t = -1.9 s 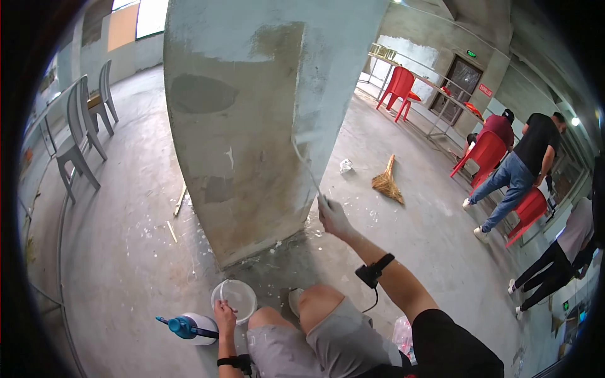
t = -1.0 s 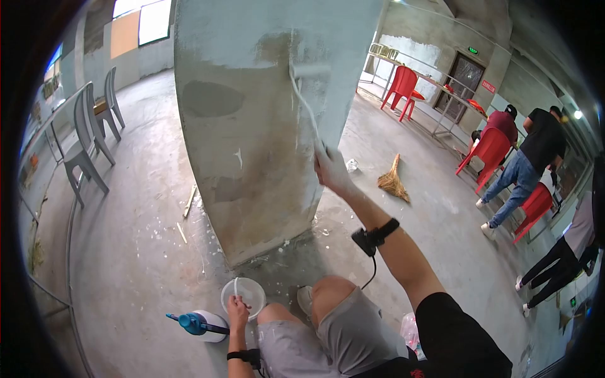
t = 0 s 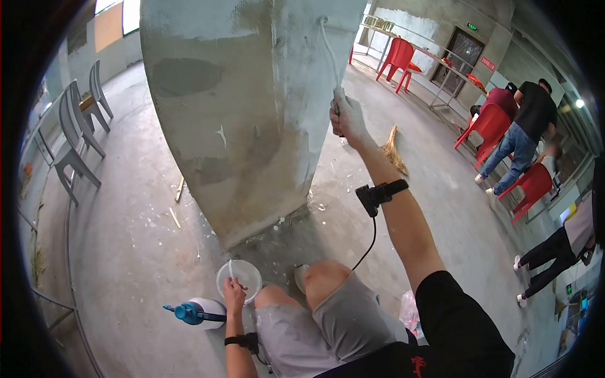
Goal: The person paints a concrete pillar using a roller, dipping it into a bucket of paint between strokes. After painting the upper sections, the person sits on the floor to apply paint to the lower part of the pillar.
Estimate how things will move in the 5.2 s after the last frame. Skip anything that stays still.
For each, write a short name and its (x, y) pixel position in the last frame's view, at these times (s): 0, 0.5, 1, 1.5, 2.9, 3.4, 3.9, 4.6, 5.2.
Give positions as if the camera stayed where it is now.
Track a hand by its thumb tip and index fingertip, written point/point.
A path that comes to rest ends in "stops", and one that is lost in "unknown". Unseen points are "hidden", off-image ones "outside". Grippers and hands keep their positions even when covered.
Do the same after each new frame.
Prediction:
small long-handled paint roller: (333, 60) (307, 174) (322, 162) (312, 184) (319, 199) (315, 203) (315, 199) (312, 207) (331, 144)
right hand: (340, 86)/(337, 110) (317, 195)/(318, 209) (330, 178)/(332, 194) (324, 201)/(328, 215) (329, 210)/(337, 222) (327, 211)/(334, 222) (328, 211)/(336, 222) (322, 214)/(332, 223) (348, 163)/(358, 179)

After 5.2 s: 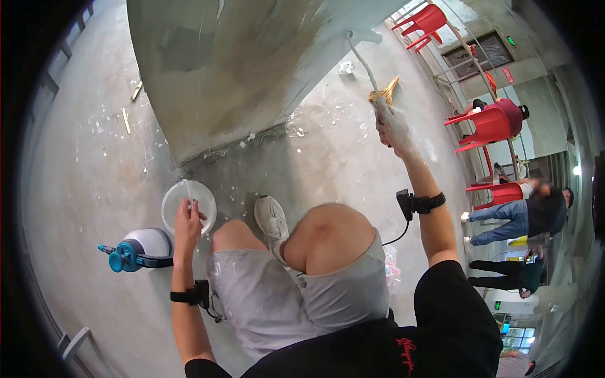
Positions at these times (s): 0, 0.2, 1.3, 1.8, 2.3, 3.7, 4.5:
small long-handled paint roller: (366, 66) (400, 37) (391, 57) hidden (405, 35) (416, 30) hidden
left hand: (196, 202)/(197, 208) (194, 203)/(195, 207) (188, 209)/(190, 216) (189, 207)/(191, 213) (188, 209)/(190, 215) (182, 208)/(185, 213) (180, 209)/(184, 212)
right hand: (378, 98)/(381, 121) (411, 71)/(406, 99) (392, 87)/(384, 110) (501, 6)/(488, 23) (403, 58)/(391, 82) (420, 59)/(407, 85) outside

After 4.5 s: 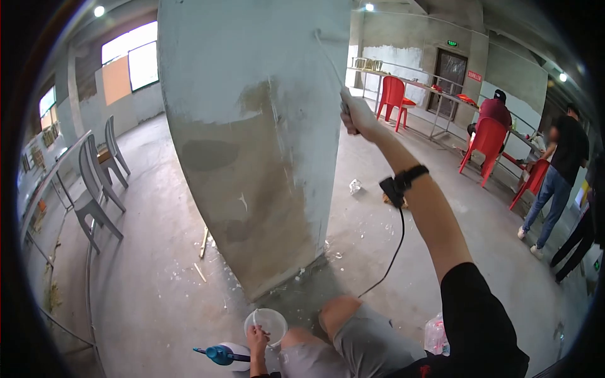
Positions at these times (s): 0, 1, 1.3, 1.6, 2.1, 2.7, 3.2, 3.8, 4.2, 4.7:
small long-handled paint roller: (332, 64) (329, 228) (339, 165) (343, 137) (329, 224) (295, 143) (304, 196) (313, 225) (313, 191) (318, 259)
right hand: (343, 88)/(348, 111) (338, 240)/(342, 253) (347, 183)/(349, 200) (353, 155)/(355, 175) (345, 240)/(349, 253) (304, 172)/(304, 191) (318, 219)/(321, 237) (324, 238)/(326, 256) (325, 213)/(327, 232) (325, 267)/(333, 280)

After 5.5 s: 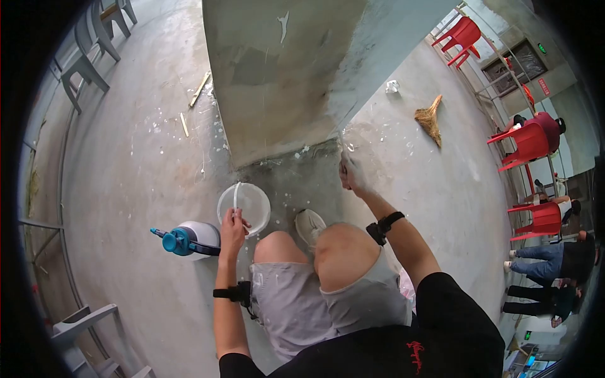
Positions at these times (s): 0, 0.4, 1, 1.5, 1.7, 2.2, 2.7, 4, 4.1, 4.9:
small long-handled paint roller: (338, 137) (334, 151) (333, 148) (363, 111) (341, 142) (340, 142) (336, 151) (337, 146) (347, 132) (339, 139)
right hand: (346, 151)/(344, 170) (340, 167)/(343, 181) (343, 163)/(348, 178) (370, 136)/(371, 157) (350, 159)/(353, 175) (352, 159)/(357, 174) (343, 163)/(350, 177) (346, 159)/(352, 174) (361, 152)/(366, 169) (353, 156)/(357, 173)

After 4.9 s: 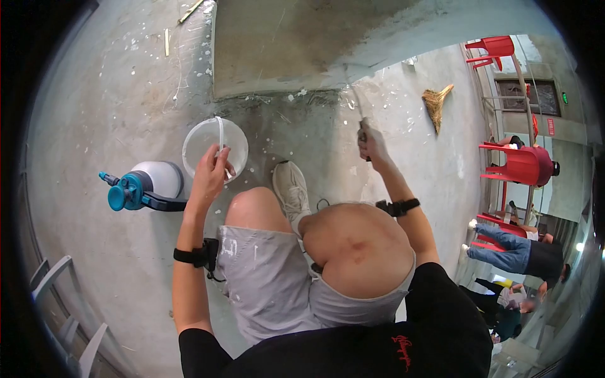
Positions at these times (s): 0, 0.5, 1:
small long-handled paint roller: (355, 94) (329, 105) (345, 99)
right hand: (365, 118)/(365, 139) (335, 123)/(336, 139) (353, 121)/(354, 141)

